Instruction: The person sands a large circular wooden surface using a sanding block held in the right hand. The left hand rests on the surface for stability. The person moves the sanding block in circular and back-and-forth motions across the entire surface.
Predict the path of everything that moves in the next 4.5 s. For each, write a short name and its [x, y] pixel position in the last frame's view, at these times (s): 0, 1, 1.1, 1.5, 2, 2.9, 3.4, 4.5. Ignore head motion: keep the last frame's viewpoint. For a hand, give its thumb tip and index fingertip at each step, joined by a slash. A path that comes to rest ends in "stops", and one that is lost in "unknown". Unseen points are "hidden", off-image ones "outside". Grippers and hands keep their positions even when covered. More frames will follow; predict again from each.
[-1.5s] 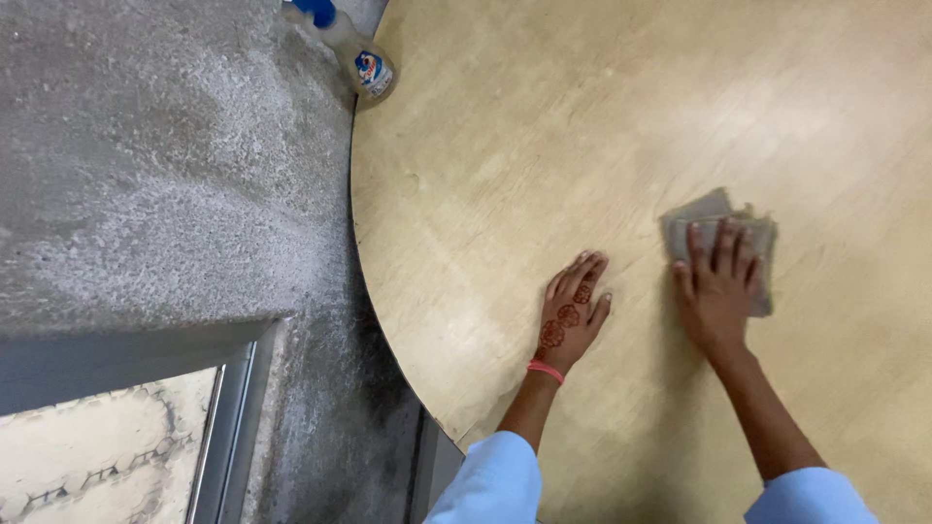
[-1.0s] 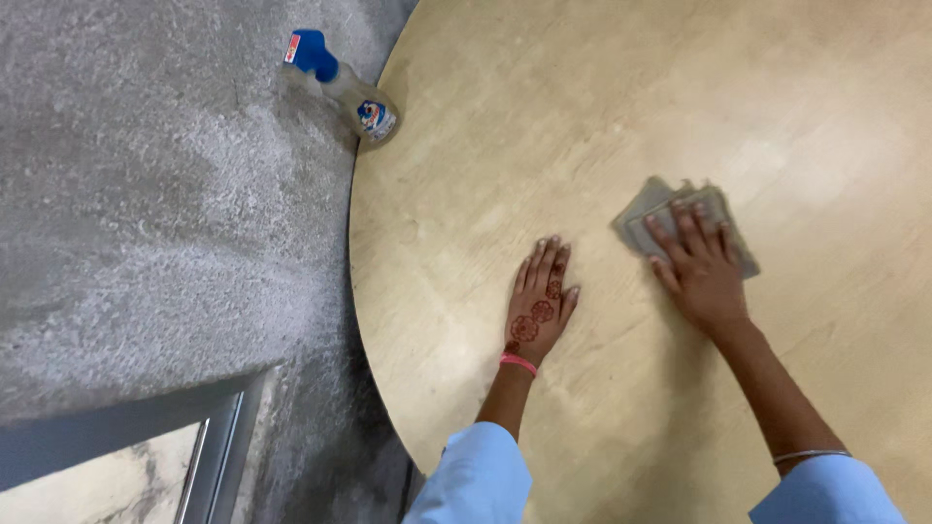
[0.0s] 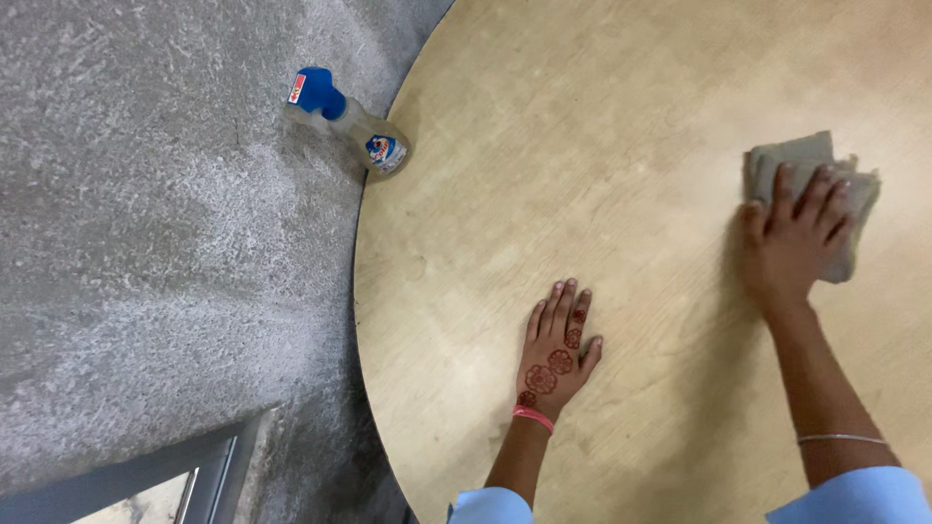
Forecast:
folded gray sanding pad: [810, 199] [690, 434] [659, 439] [826, 520] outside outside outside [720, 518]
left hand: [600, 336]/[584, 289] [603, 382]/[590, 340] [611, 422]/[601, 379] [620, 505]/[623, 461] outside/[702, 503] [845, 500]/[847, 444] [837, 481]/[831, 422] outside/[689, 517]
right hand: [746, 205]/[777, 166] [636, 430]/[675, 399] [606, 455]/[628, 415] outside/[799, 483] outside outside [900, 333]/outside outside/[681, 495]

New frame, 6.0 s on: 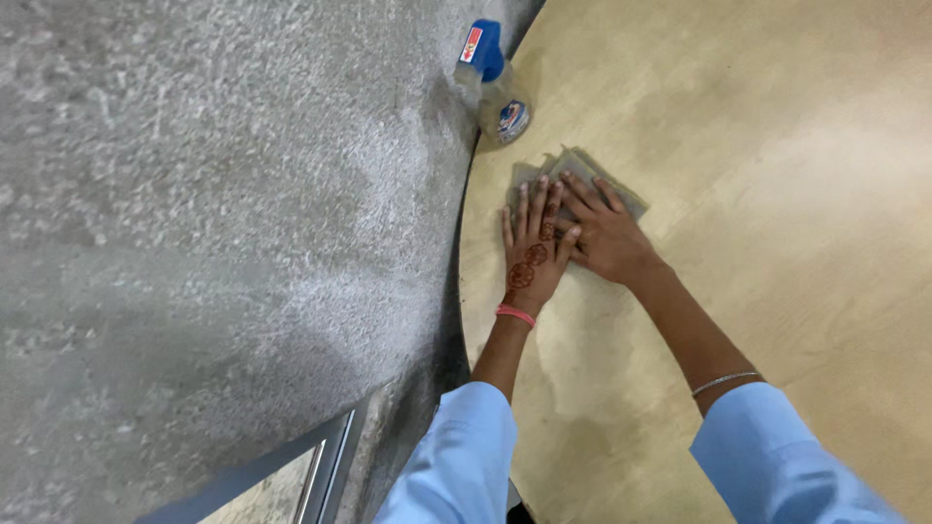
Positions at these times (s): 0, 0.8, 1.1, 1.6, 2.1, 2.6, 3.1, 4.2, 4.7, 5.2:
folded gray sanding pad: [574, 196] [692, 359] [722, 398] [856, 521] [840, 516] outside outside [845, 421] outside outside
left hand: [580, 228]/[558, 181] [665, 391]/[647, 345] [661, 444]/[654, 397] [688, 473]/[697, 428] [671, 465]/[688, 428] outside/[766, 504] outside/[814, 515] [824, 503]/[753, 421] outside/[748, 515] outside
right hand: [562, 244]/[546, 208] [650, 377]/[667, 336] [680, 421]/[685, 378] [791, 487]/[850, 476] outside/[814, 486] outside/[884, 522] outside [808, 459]/[795, 414] outside outside

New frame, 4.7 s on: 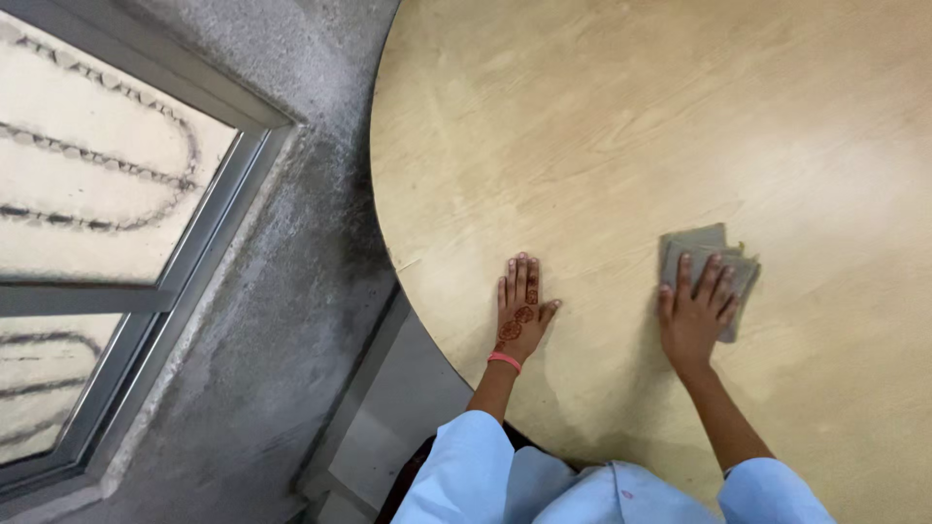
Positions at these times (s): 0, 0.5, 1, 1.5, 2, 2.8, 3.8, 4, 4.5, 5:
folded gray sanding pad: [706, 278] [502, 270] [451, 213] [441, 99] [433, 40] [495, 195] [576, 263] [675, 306] [640, 305] [691, 300]
left hand: [561, 299]/[533, 258] [512, 300]/[484, 265] [463, 238]/[434, 209] [450, 125]/[426, 93] [441, 67]/[417, 36] [493, 227]/[483, 183] [522, 282]/[513, 240] [554, 303]/[549, 262] [618, 330]/[614, 288] [620, 326]/[607, 277]
right hand: [665, 287]/[687, 256] [499, 309]/[484, 285] [451, 246]/[434, 227] [437, 142]/[424, 113] [430, 82]/[421, 59] [479, 233]/[479, 197] [547, 280]/[555, 249] [643, 314]/[666, 286] [612, 329]/[618, 292] [663, 318]/[675, 284]

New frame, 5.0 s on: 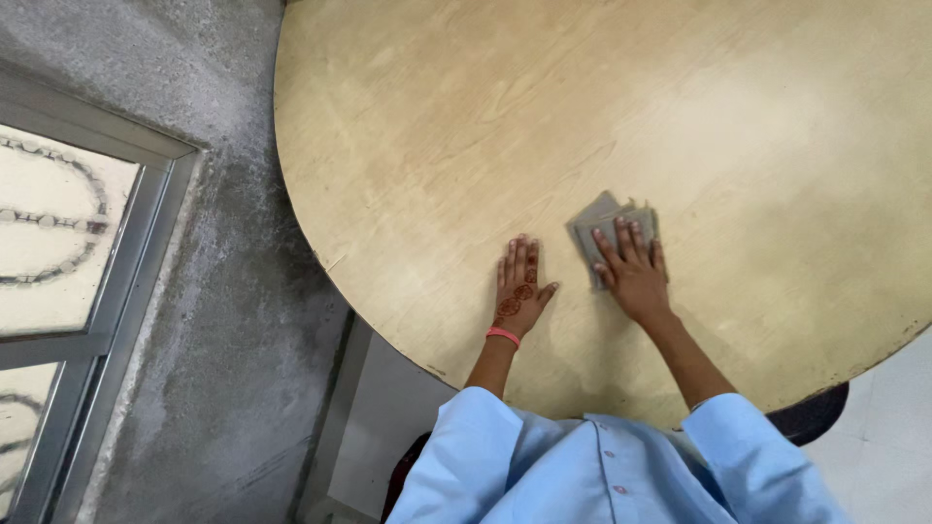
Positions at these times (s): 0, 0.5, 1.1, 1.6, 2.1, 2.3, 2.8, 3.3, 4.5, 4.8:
folded gray sanding pad: [616, 240] [592, 234] [671, 236] [639, 243] [508, 288] [534, 273] [605, 275] [696, 284] [825, 247] outside
left hand: [559, 282]/[534, 239] [571, 313]/[529, 254] [567, 301]/[530, 245] [529, 314]/[513, 270] [490, 329]/[470, 293] [485, 332]/[470, 290] [544, 317]/[538, 271] [589, 341]/[590, 295] [806, 286]/[772, 244] [838, 243]/[807, 202]
right hand: [596, 264]/[598, 230] [572, 262]/[571, 227] [631, 246]/[651, 217] [611, 267]/[620, 233] [493, 323]/[483, 291] [522, 302]/[512, 269] [567, 297]/[586, 260] [666, 309]/[680, 273] [802, 283]/[796, 244] [920, 211]/[914, 168]

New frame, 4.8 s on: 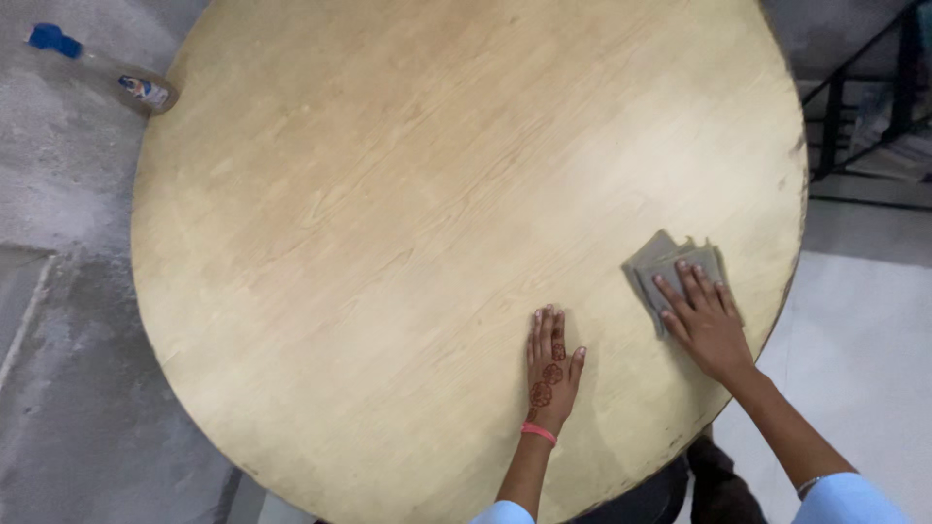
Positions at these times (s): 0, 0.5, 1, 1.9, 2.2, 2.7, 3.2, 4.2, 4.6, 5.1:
folded gray sanding pad: [680, 282] [694, 210] [640, 144] [623, 161] [598, 100] [637, 108] [590, 146] [549, 69] [581, 153] [550, 162]
left hand: [582, 348]/[559, 309] [620, 222]/[598, 188] [626, 198]/[597, 171] [586, 256]/[558, 226] [567, 253]/[550, 236] [575, 217]/[544, 194] [574, 199]/[545, 183] [587, 165]/[552, 152] [588, 214]/[552, 198] [584, 222]/[547, 212]
right hand: [658, 315]/[654, 277] [686, 252]/[676, 213] [633, 182]/[621, 148] [625, 198]/[606, 169] [580, 143]/[574, 108] [630, 143]/[619, 111] [597, 177]/[571, 153] [563, 103]/[535, 85] [612, 174]/[574, 171] [574, 189]/[541, 181]

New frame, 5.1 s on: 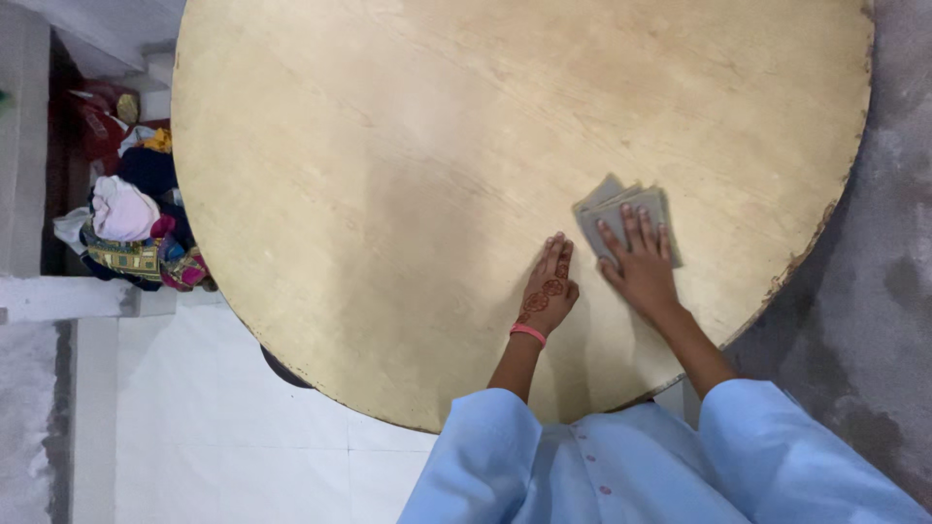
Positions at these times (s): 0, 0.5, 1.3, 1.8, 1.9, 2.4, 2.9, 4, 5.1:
folded gray sanding pad: [628, 224] [661, 210] [666, 153] [647, 159] [673, 140] [573, 166] [595, 119] [470, 255] [454, 285]
left hand: [569, 281]/[569, 241] [569, 279]/[564, 242] [556, 239]/[552, 202] [555, 227]/[525, 191] [560, 237]/[527, 198] [571, 255]/[540, 216] [570, 252]/[537, 211] [438, 312]/[405, 288] [425, 352]/[403, 320]
right hand: [601, 263]/[602, 223] [622, 242]/[637, 199] [631, 186]/[650, 148] [615, 196]/[628, 155] [638, 177]/[656, 137] [558, 208]/[550, 169] [569, 163]/[574, 118] [461, 293]/[450, 255] [450, 320]/[437, 287]

